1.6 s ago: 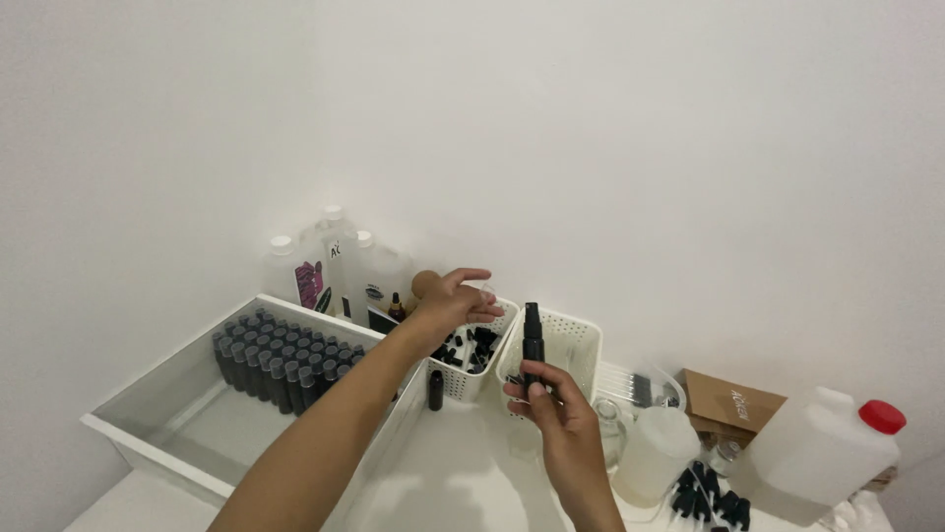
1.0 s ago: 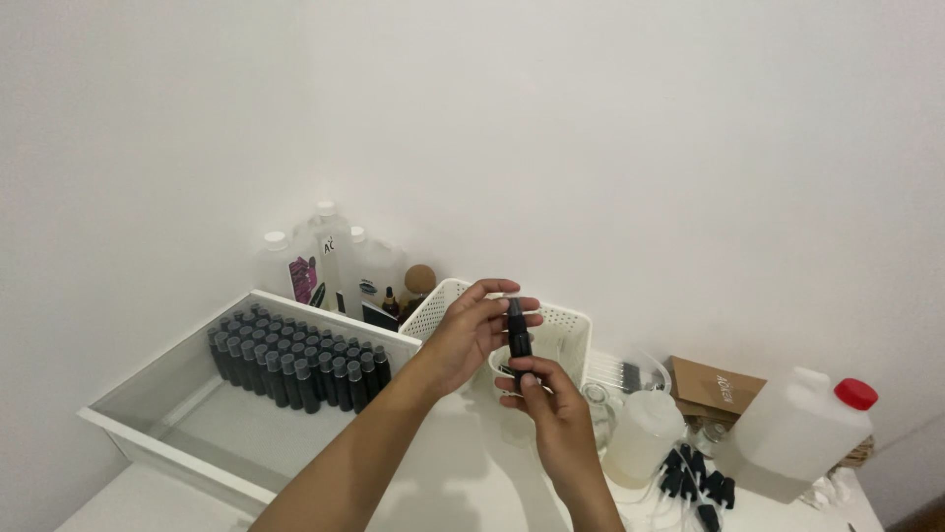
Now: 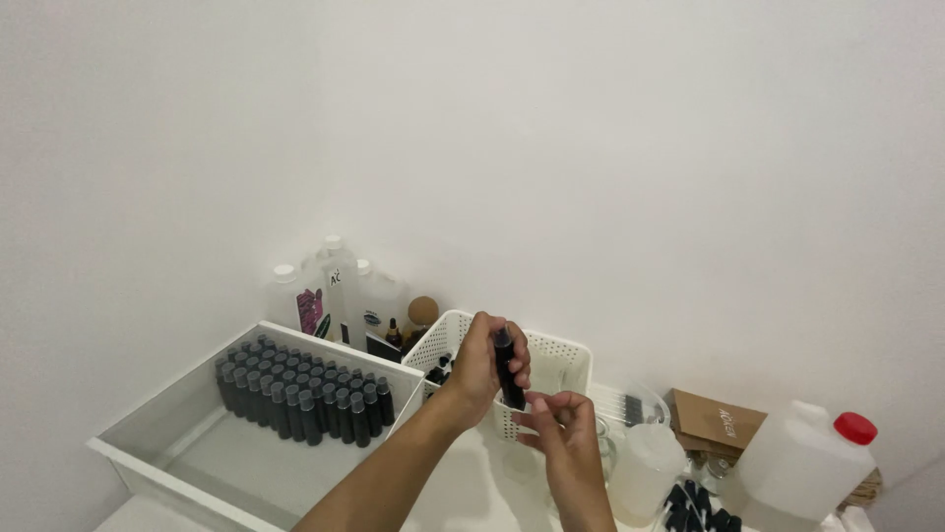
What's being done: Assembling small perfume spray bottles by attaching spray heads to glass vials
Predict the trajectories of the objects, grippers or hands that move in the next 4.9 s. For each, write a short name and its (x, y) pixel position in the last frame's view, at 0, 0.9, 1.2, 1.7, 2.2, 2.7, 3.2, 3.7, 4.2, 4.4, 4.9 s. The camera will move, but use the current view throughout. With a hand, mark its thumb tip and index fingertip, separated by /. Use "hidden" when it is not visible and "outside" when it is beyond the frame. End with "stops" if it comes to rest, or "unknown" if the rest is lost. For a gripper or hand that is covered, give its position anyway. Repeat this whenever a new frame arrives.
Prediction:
black spray bottle: (508, 371) (388, 366) (338, 426) (335, 427) (327, 422) stops
small clear spray cap: (502, 337) (389, 341) (341, 396) (333, 399) (327, 403) stops
clear glass bottle: (604, 448) (604, 448) (604, 448) (604, 448) (604, 448) (604, 448) (604, 448) (578, 470) (578, 489) (574, 487) (599, 459)
left hand: (500, 321)/(520, 353) (390, 324)/(404, 342) (360, 394)/(349, 411) (330, 420)/(342, 407) (310, 417)/(328, 400) (460, 448)/(458, 431) (531, 476)/(519, 443) (517, 499)/(502, 482) (501, 507)/(502, 471) stops
right hand: (542, 402)/(550, 403) (551, 404)/(557, 402) (543, 408)/(547, 404) (537, 410)/(542, 404) (539, 408)/(541, 401) (603, 405)/(597, 397) (613, 460)/(632, 436) (558, 492)/(610, 444) (550, 514)/(616, 476) (545, 503)/(601, 468) (586, 465)/(646, 410)

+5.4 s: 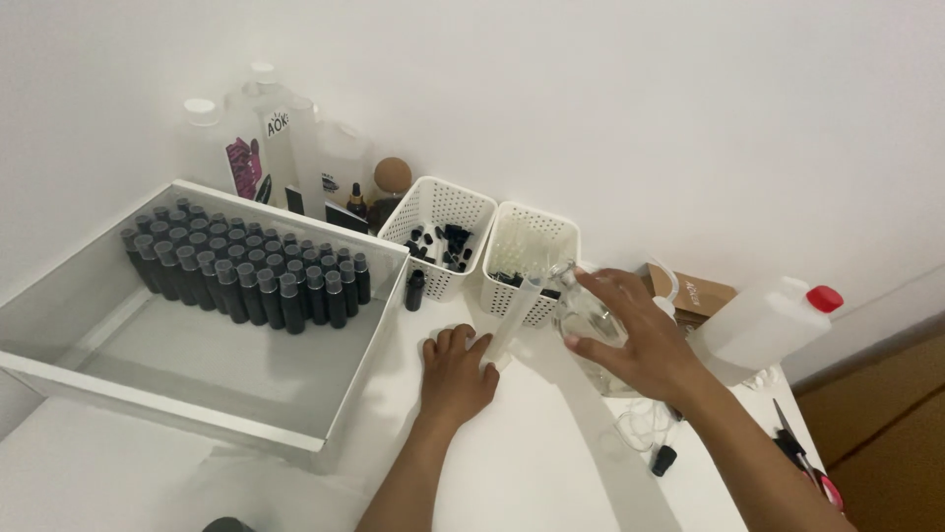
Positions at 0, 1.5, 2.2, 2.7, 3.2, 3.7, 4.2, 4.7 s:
right hand: (569, 348)/(575, 280) (568, 336)/(563, 277) stops

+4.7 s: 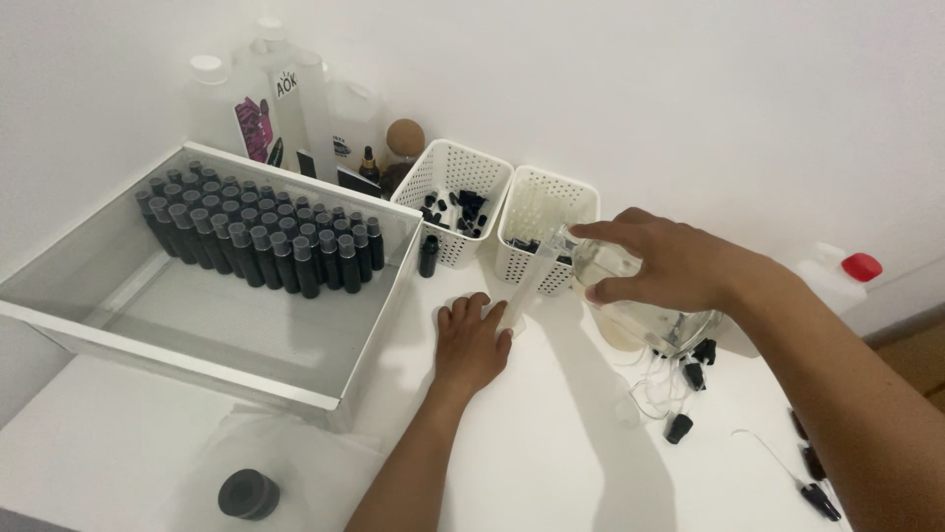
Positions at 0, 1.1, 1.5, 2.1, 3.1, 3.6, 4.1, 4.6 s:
clear glass bottle: (636, 291) (636, 292) (639, 290) (638, 290) (637, 290) (622, 300) (599, 307) (598, 303)
left hand: (507, 331)/(503, 308) (506, 330)/(503, 306) (507, 331)/(503, 307) (506, 330)/(502, 306) (506, 331)/(502, 306) (506, 331)/(501, 307) (506, 331)/(500, 303) (475, 299)/(485, 307)
right hand: (588, 294)/(582, 233) (586, 294)/(580, 234) (588, 291)/(582, 232) (589, 292)/(582, 233) (588, 290)/(580, 232) (587, 306)/(583, 237) (584, 331)/(623, 274) (602, 318)/(647, 260)

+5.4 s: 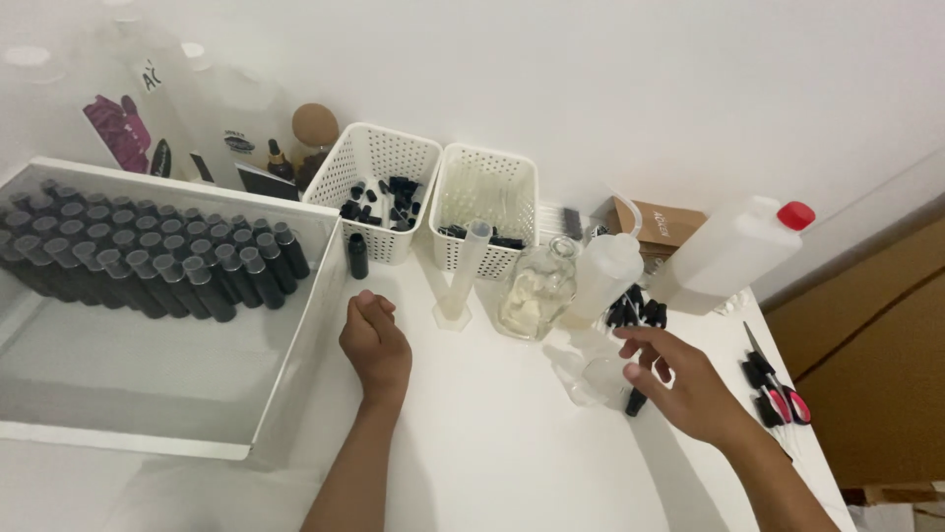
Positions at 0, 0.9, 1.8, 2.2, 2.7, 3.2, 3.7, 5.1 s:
small glass beaker: (602, 378) (594, 376) (460, 346) (419, 332) (412, 308) (428, 289) (395, 296) (403, 302)
plastic squeeze wash bottle: (604, 276) (604, 276) (604, 276) (604, 276) (604, 276) (604, 276) (604, 276) (587, 326)
left hand: (362, 297)/(390, 314) (391, 324)/(386, 290) (366, 335)/(426, 289) (337, 311)/(403, 280) (371, 291)/(411, 264) (390, 310)/(383, 273) (420, 314)/(373, 275) (424, 321)/(396, 281)
right hand: (630, 364)/(617, 336) (580, 400)/(580, 351) (466, 363)/(470, 313) (410, 351)/(421, 301) (408, 334)/(425, 286) (420, 315)/(461, 266) (647, 293)/(667, 287) (589, 340)/(620, 288)

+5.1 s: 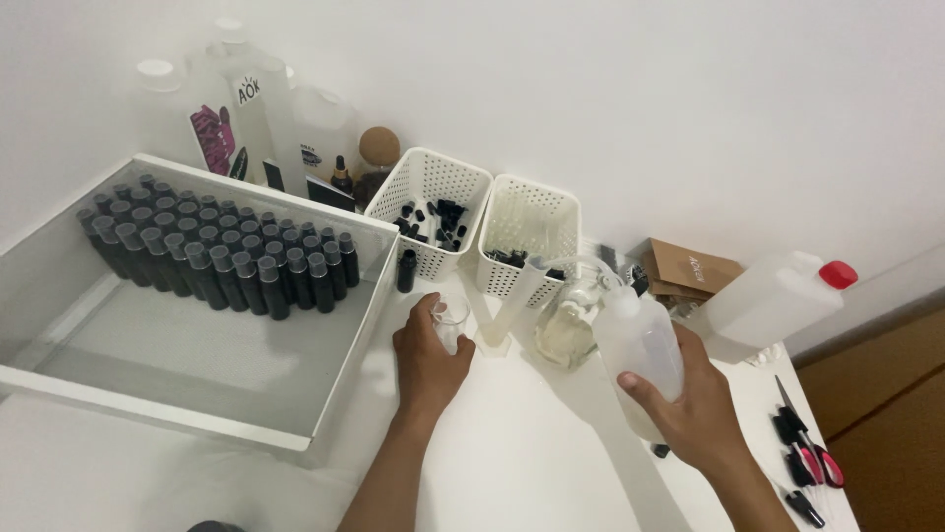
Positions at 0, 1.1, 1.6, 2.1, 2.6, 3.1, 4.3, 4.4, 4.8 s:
small glass beaker: (449, 319) (449, 317) (448, 316) (450, 318) (447, 316) (448, 317) (460, 320) (460, 318) (479, 330)
plastic squeeze wash bottle: (641, 359) (660, 363) (658, 363) (659, 368) (680, 329) (662, 307) (641, 308) stops
plastic graduated cylinder: (514, 304) (514, 304) (514, 304) (514, 304) (514, 304) (514, 304) (523, 306) (539, 307) (585, 315)
left hand: (461, 340)/(439, 299) (462, 340)/(438, 298) (460, 340)/(438, 298) (461, 341)/(439, 299) (462, 334)/(433, 294) (464, 332)/(436, 298) (479, 330)/(443, 285) (483, 332)/(447, 292) (503, 341)/(476, 305)
right hand: (627, 375)/(660, 328) (647, 370)/(682, 329) (645, 370)/(677, 323) (652, 377)/(679, 331) (661, 333)/(707, 320) (645, 313)/(682, 301) (527, 291)/(537, 268) (547, 286)/(563, 260) (581, 313)/(582, 266)

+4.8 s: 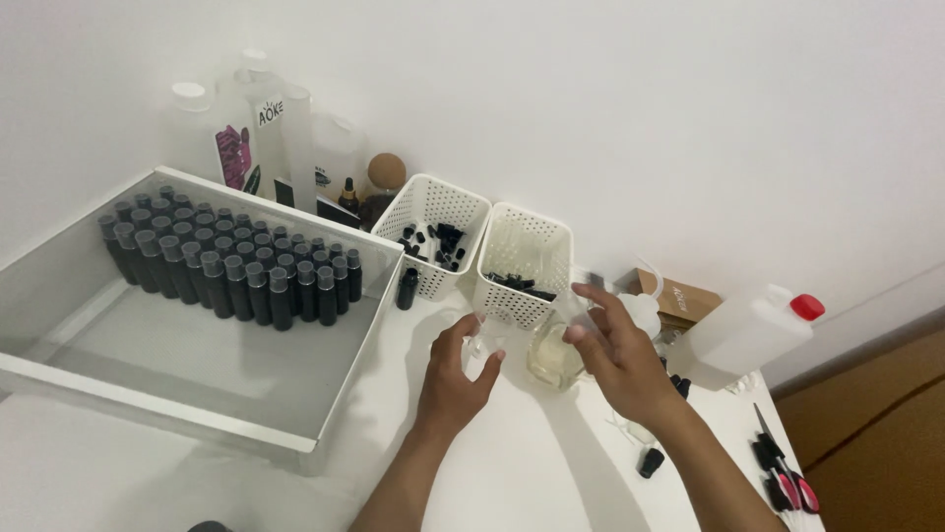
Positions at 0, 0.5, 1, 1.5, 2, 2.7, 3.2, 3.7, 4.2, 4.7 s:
small glass beaker: (478, 344) (483, 348) (482, 346) (482, 347) (483, 346) (483, 346) (483, 345) (485, 344) (484, 345) (454, 345)
plastic graduated cylinder: (582, 328) (572, 333) (548, 320) (545, 319) (545, 317) (546, 316) (543, 314) (539, 314) (520, 333) (518, 336)
left hand: (501, 356)/(476, 320) (505, 357)/(482, 318) (501, 354)/(480, 316) (500, 355)/(479, 317) (500, 354)/(477, 316) (499, 356)/(477, 318) (501, 356)/(477, 318) (500, 358)/(479, 319) (493, 353)/(483, 316) (472, 346)/(444, 313)
right hand: (577, 329)/(578, 286) (558, 333)/(556, 312) (548, 325)/(538, 301) (546, 320)/(537, 300) (548, 318)/(541, 300) (549, 318)/(540, 300) (546, 316)/(537, 299) (539, 322)/(531, 305) (534, 344)/(517, 323) (510, 303)/(529, 293)

